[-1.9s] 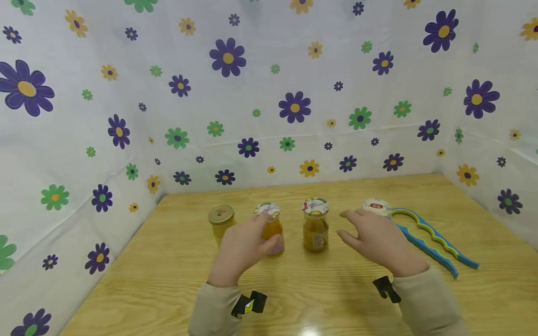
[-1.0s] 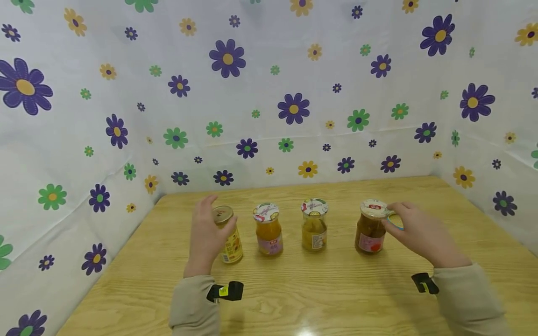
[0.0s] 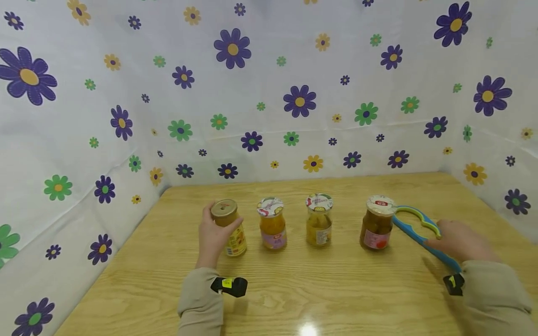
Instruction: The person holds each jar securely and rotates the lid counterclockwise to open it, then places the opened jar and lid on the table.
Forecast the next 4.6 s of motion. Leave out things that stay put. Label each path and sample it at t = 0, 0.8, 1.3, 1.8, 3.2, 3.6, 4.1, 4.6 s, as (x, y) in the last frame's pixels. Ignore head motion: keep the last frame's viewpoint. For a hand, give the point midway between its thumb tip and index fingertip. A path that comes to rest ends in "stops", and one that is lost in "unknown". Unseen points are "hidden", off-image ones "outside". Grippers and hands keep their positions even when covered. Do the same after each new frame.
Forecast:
slim glass jar with yellow label: (232, 232) (230, 233) (231, 234) (229, 233) (232, 237) (239, 243) (248, 248) (261, 252)
gold metal jar lid: (224, 208) (224, 208) (224, 209) (224, 208) (228, 211) (235, 217) (245, 221) (257, 224)
blue and green jar opener: (425, 232) (425, 234) (427, 235) (424, 233) (424, 214) (425, 199) (405, 198) (387, 202)
left hand: (223, 207) (225, 211) (225, 211) (225, 212) (232, 215) (238, 221) (248, 228) (259, 230)
right hand: (412, 236) (419, 248) (421, 247) (421, 248) (423, 233) (425, 222) (408, 216) (391, 214)

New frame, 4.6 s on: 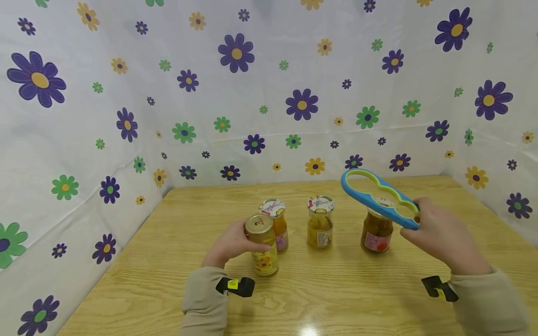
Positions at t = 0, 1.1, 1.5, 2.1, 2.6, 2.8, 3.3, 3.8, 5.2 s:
slim glass jar with yellow label: (263, 249) (291, 249) (299, 251) (301, 252) (303, 253) (308, 255) (317, 258) stops
gold metal jar lid: (259, 224) (289, 222) (297, 224) (299, 223) (301, 224) (307, 226) (317, 229) stops
blue and green jar opener: (385, 201) (351, 217) (339, 226) (333, 231) (327, 231) (327, 231) (324, 232) (321, 231) (319, 230)
left hand: (261, 231) (288, 230) (296, 232) (298, 231) (298, 231) (303, 233) (316, 236) stops
right hand: (392, 216) (357, 230) (353, 236) (348, 238) (339, 235) (340, 235) (337, 236) (331, 233) (332, 233)

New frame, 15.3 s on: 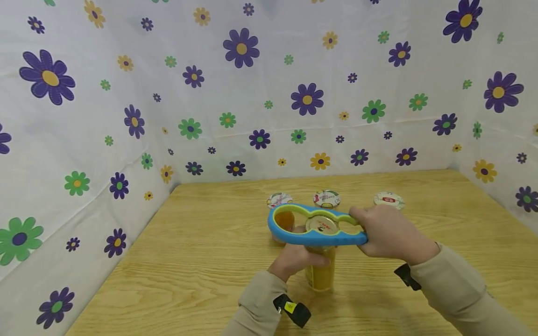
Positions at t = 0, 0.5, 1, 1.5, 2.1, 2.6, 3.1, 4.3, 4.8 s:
slim glass jar with yellow label: (320, 261) (320, 260) (320, 259) (302, 248) (255, 231) (247, 232) stops
gold metal jar lid: (322, 226) (323, 223) (325, 223) (332, 215) (330, 215) (329, 216) (328, 217) (324, 221) (322, 224)
blue and green jar opener: (322, 227) (323, 222) (325, 222) (332, 214) (330, 214) (329, 215) (328, 217) (324, 221) (322, 224)
left hand: (320, 243) (320, 240) (320, 240) (302, 228) (253, 211) (244, 210) (245, 211) (240, 218) (236, 218)

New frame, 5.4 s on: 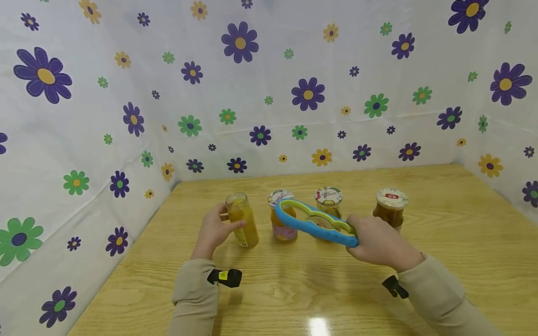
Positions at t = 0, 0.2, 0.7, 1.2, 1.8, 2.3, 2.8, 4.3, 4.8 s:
gold metal jar lid: (319, 223) (306, 232) (271, 254) (251, 263) (246, 267) (242, 261) (240, 258) (246, 257) (249, 256)
blue and green jar opener: (319, 224) (310, 230) (274, 251) (256, 261) (252, 266) (247, 261) (245, 260) (242, 263) (242, 265)
left hand: (233, 210) (232, 210) (229, 209) (223, 209) stops
right hand: (335, 235) (320, 241) (282, 264) (264, 273) (263, 275) (254, 269) (254, 268) (253, 263) (251, 265)

